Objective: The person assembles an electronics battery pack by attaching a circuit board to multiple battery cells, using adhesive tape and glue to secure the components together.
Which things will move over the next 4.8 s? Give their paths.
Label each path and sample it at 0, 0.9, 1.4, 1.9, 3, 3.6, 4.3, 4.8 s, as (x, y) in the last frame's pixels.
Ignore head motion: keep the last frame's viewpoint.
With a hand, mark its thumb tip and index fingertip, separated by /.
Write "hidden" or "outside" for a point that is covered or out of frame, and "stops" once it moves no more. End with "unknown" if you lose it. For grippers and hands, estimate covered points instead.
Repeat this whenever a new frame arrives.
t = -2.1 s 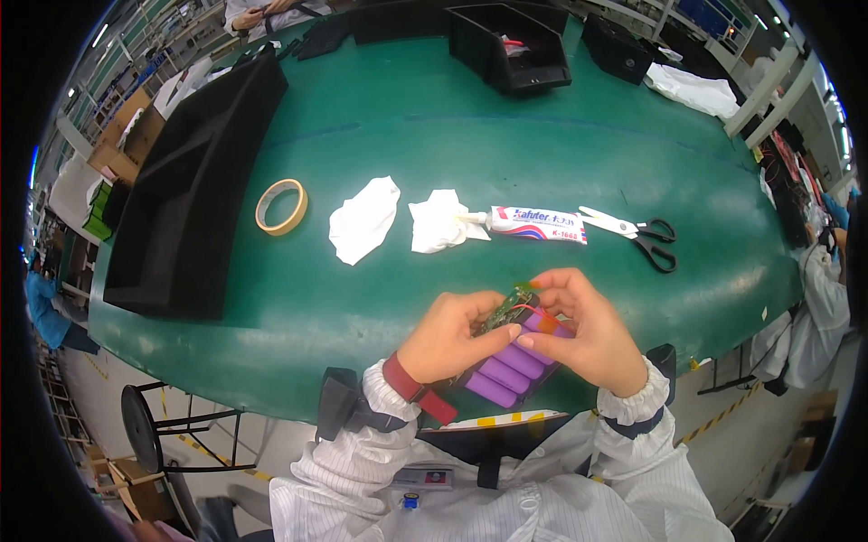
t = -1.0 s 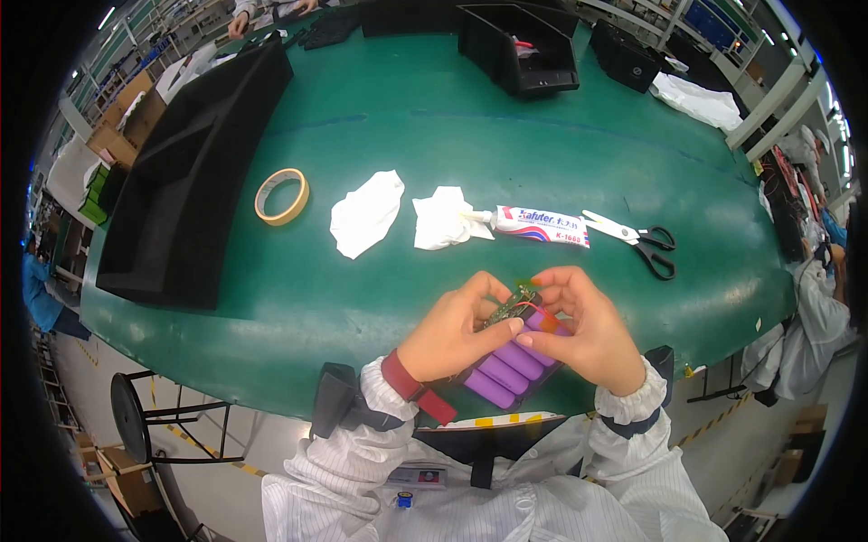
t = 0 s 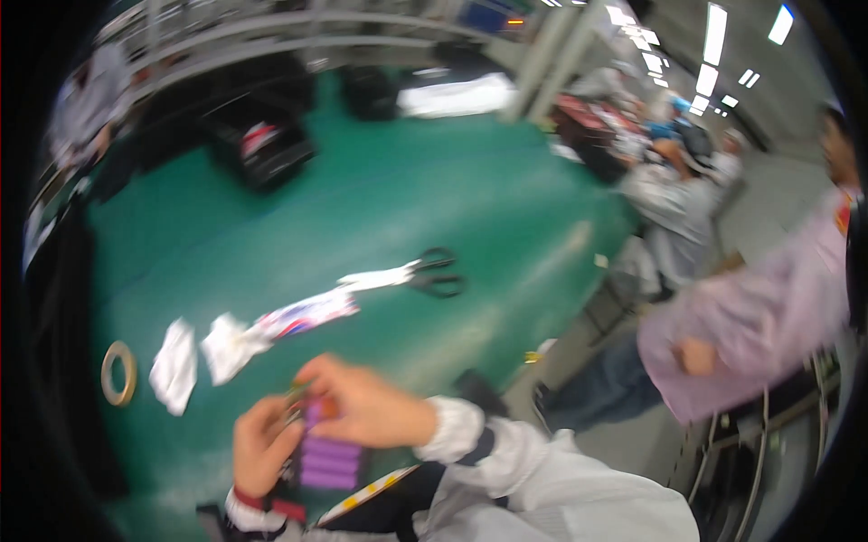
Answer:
left hand: (302, 429)/(299, 404) (309, 426)/(306, 403) (321, 422)/(323, 396) (328, 418)/(327, 401) (328, 415)/(328, 398) (331, 418)/(333, 402) (337, 420)/(336, 404) (339, 418)/(337, 401)
right hand: (319, 430)/(306, 377) (319, 428)/(307, 378) (336, 425)/(326, 374) (335, 424)/(329, 373) (337, 425)/(329, 374) (352, 421)/(342, 372) (351, 420)/(347, 393) (348, 433)/(349, 424)

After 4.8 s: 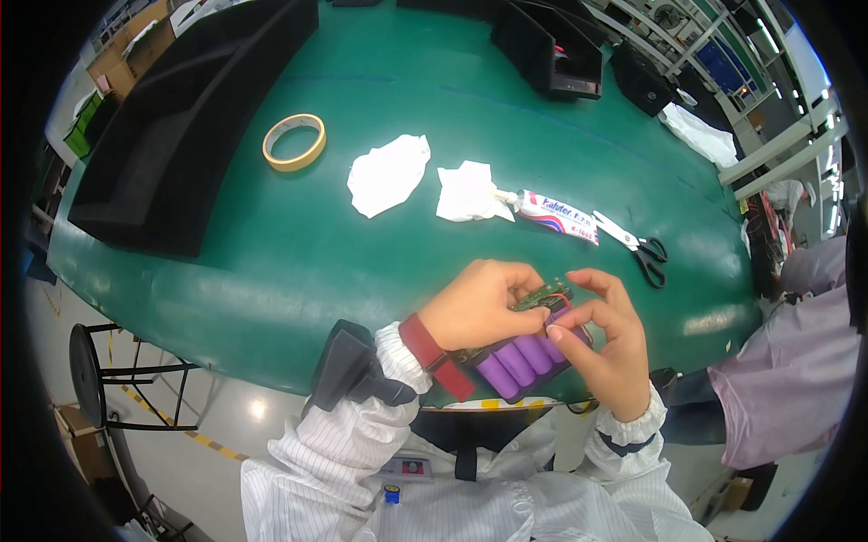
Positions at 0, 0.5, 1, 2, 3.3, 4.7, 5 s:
left hand: (539, 318)/(541, 302) (540, 318)/(541, 303) (546, 319)/(542, 305) (544, 318)/(542, 303) (532, 336)/(541, 307) stops

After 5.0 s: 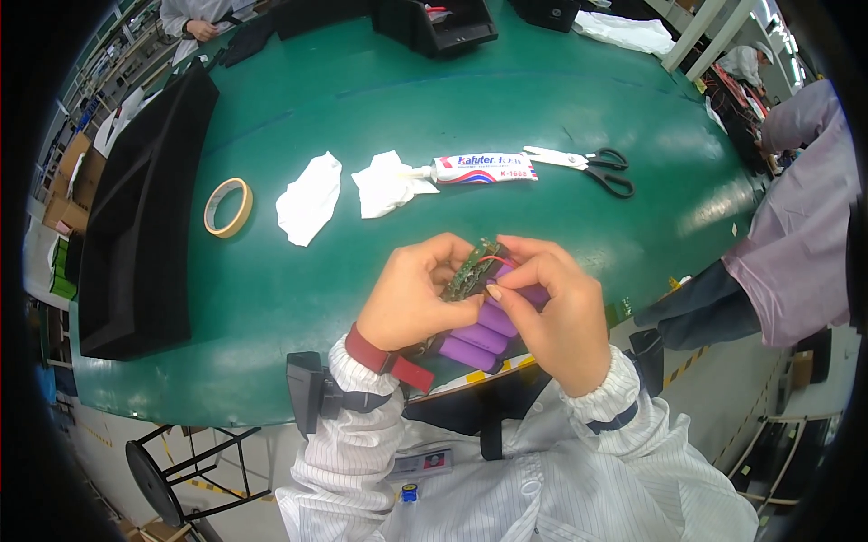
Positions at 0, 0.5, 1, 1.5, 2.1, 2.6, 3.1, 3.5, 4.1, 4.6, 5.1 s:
purple battery pack with green circuit board: (481, 312) (481, 312) (481, 312) (485, 307) (478, 301) (482, 294) (479, 294) (521, 291) (516, 296) (513, 299) (490, 303)
left hand: (480, 299)/(476, 270) (480, 301)/(477, 271) (479, 302)/(476, 272) (479, 295)/(475, 265) (475, 290)/(471, 257) (472, 284)/(467, 249) (480, 279)/(467, 242) (511, 304)/(517, 271) (497, 308)/(511, 272) (502, 317)/(518, 271) (379, 216)/(365, 199)
right hand: (500, 290)/(511, 284) (500, 287)/(517, 283) (507, 280)/(519, 270) (500, 280)/(506, 255) (508, 302)/(495, 271) (500, 265)/(496, 226) (491, 269)/(486, 239) (502, 195)/(496, 159) (496, 200)/(496, 166) (504, 166)/(508, 140) (499, 153)/(494, 147)

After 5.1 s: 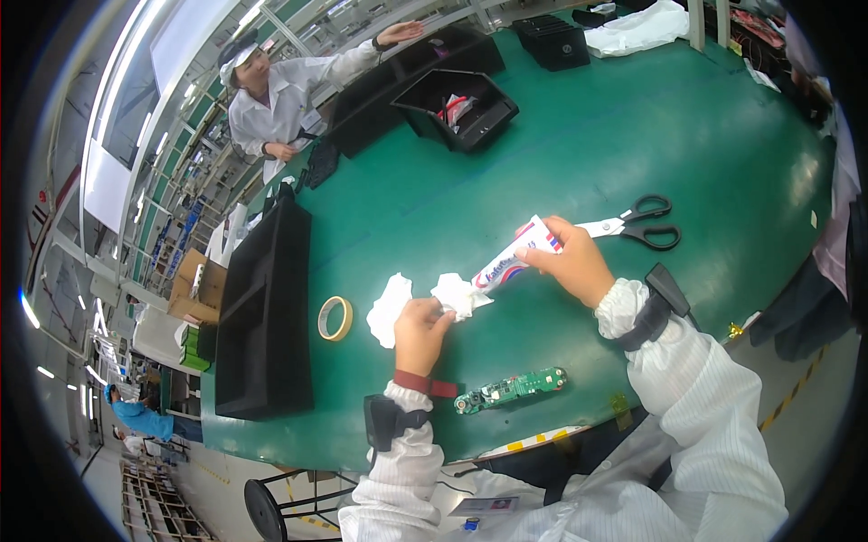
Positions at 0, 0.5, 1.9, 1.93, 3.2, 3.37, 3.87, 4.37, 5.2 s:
Kafuter glue tube: (518, 256) (529, 267) (597, 340) (597, 340) (591, 341) (592, 341) (593, 338) (588, 344) (576, 357)
crumpled white tissue: (458, 295) (477, 286) (488, 309) (488, 309) (484, 312) (484, 311) (485, 311) hidden hidden
left hand: (449, 314)/(437, 301) (479, 306)/(473, 290) (464, 302)/(457, 294) stops
right hand: (520, 253)/(524, 241) (504, 274)/(506, 279) (597, 331)/(597, 323) (596, 331)/(597, 324) (592, 334)/(594, 324) (592, 335)/(593, 325) (589, 328)/(592, 321) (587, 342)/(590, 330) (570, 354)/(579, 339)

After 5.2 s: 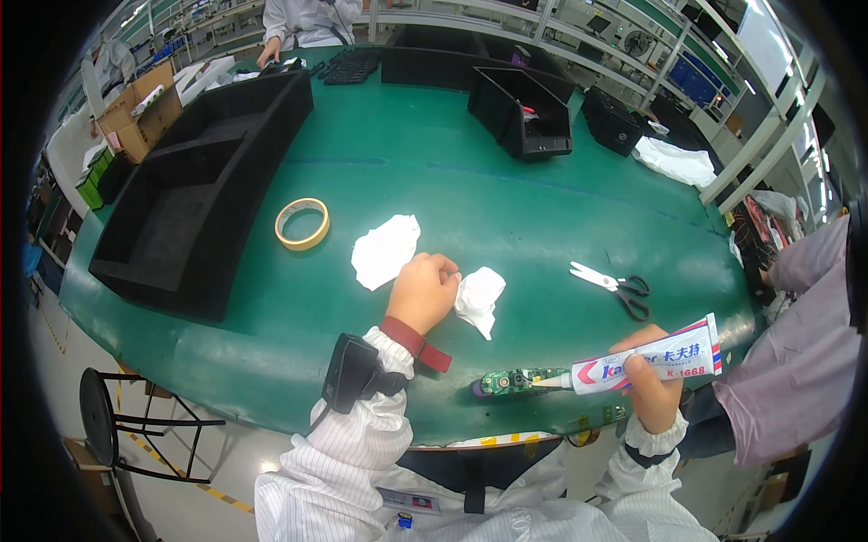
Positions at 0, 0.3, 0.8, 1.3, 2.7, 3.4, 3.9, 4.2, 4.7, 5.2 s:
purple battery pack with green circuit board: (523, 382) (523, 382) (523, 382) (523, 382) (523, 382) (523, 382) (523, 382) (523, 382) (505, 376) (246, 116)
Kafuter glue tube: (644, 359) (646, 360) (646, 363) (660, 354) (637, 350) (576, 290) (533, 277) (537, 267) (542, 260) (538, 268)
crumpled white tissue: hidden (480, 298) (480, 299) hidden hidden (479, 300) (477, 279) (472, 275) stops
right hand: (629, 359)/(622, 351) (630, 358)/(625, 352) (626, 362)/(624, 353) (655, 346)/(642, 339) (636, 332)/(618, 346) (568, 279)/(559, 297) (537, 279)/(527, 299) (550, 292)/(542, 303) (514, 267)/(509, 275) (471, 351)/(465, 349)

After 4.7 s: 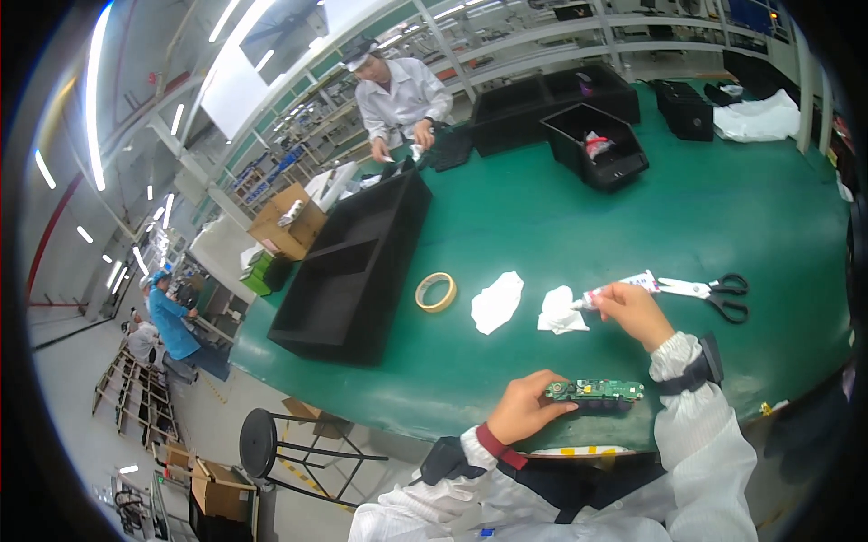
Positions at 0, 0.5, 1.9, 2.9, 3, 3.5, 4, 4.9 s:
purple battery pack with green circuit board: (593, 396) (373, 231) (389, 214) stops
left hand: (573, 410)/(569, 385) (359, 243)/(354, 242) (370, 201)/(355, 189) (618, 348)/(608, 348) (618, 354)/(608, 354) (621, 354)/(613, 355) (607, 342)/(604, 338) (614, 346)/(614, 344)
right hand: (598, 300)/(598, 307) (566, 376)/(565, 375) (576, 394)/(574, 389) (615, 290)/(601, 325) (614, 296)/(604, 335) (619, 303)/(612, 336) (593, 330)/(596, 339) (603, 344)/(604, 352)

